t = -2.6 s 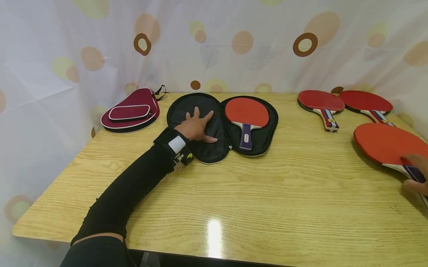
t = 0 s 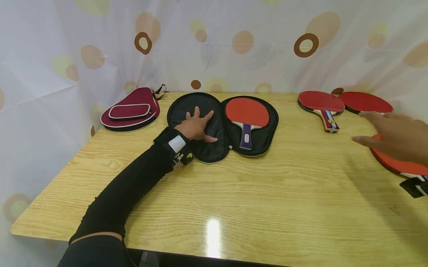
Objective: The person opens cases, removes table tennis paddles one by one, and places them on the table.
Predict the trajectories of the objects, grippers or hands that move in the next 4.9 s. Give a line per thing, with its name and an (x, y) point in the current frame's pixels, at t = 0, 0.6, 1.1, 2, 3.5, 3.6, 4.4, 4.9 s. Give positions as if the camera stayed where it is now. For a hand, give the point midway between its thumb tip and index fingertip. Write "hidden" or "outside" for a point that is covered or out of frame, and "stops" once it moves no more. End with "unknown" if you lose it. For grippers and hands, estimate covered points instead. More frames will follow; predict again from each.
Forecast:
red table tennis paddle with purple handle: (247, 117) (247, 117) (246, 115) (249, 115) (353, 138) (354, 143) (354, 150) (355, 155)

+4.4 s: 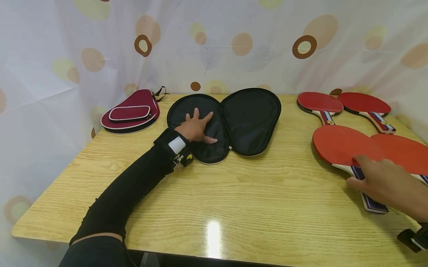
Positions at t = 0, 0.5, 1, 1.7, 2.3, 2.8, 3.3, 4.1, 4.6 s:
red table tennis paddle with purple handle: (350, 151) (350, 156) (347, 158) (347, 158) (347, 159) (343, 157) stops
right hand: (352, 172) (355, 174) (352, 175) (351, 174) (353, 171) (344, 154) (272, 130) (243, 136) unknown

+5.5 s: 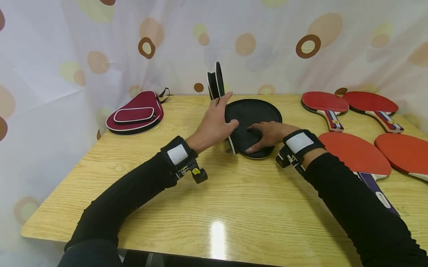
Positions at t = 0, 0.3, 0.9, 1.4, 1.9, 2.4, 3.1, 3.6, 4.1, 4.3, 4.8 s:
left hand: (237, 106) (254, 113) (272, 126) (274, 129) (277, 133) (258, 140) (244, 136) (240, 136) (238, 137) (235, 137) (234, 143)
right hand: (251, 139) (254, 139) (269, 137) (282, 118) (279, 114) (267, 126) (252, 154) (254, 153) (260, 148) (262, 147) (268, 144)

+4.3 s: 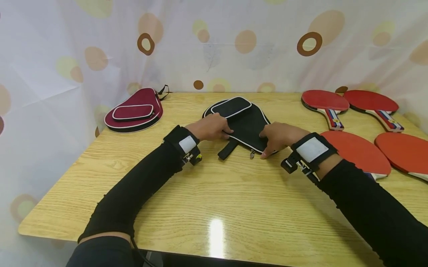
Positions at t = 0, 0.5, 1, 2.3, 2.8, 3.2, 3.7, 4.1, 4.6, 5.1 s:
black paddle case with white trim: (241, 125) (239, 125) (238, 125) (237, 123) (235, 124) stops
left hand: (236, 135) (234, 141) (236, 141) (228, 125) (226, 130) (222, 130) (223, 131) (224, 132) (226, 133) (231, 132)
right hand: (263, 145) (268, 143) (262, 140) (247, 144) (250, 141) (252, 142) (254, 143) (254, 142) (254, 136) (244, 132)

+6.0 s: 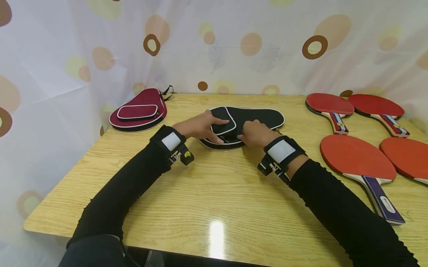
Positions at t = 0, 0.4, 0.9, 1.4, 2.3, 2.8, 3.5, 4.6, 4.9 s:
left hand: (230, 132) (223, 127) (215, 129) (215, 134) (215, 144) (218, 146) (220, 151) (227, 148) (225, 148)
right hand: (246, 140) (248, 140) (249, 140) (252, 140) (251, 138) (254, 137) (258, 136) (243, 129) (242, 133)

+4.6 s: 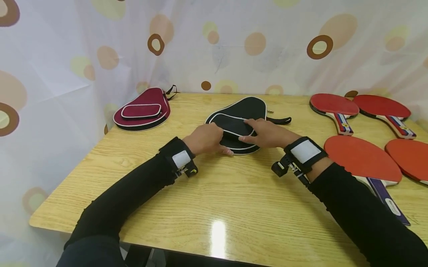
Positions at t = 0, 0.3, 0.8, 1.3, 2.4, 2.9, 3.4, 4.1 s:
left hand: (230, 148) (228, 148) (219, 138) (229, 133) (235, 138) (237, 139) stops
right hand: (247, 130) (245, 133) (245, 133) (246, 133) (251, 134) (252, 135) (252, 134) (246, 142)

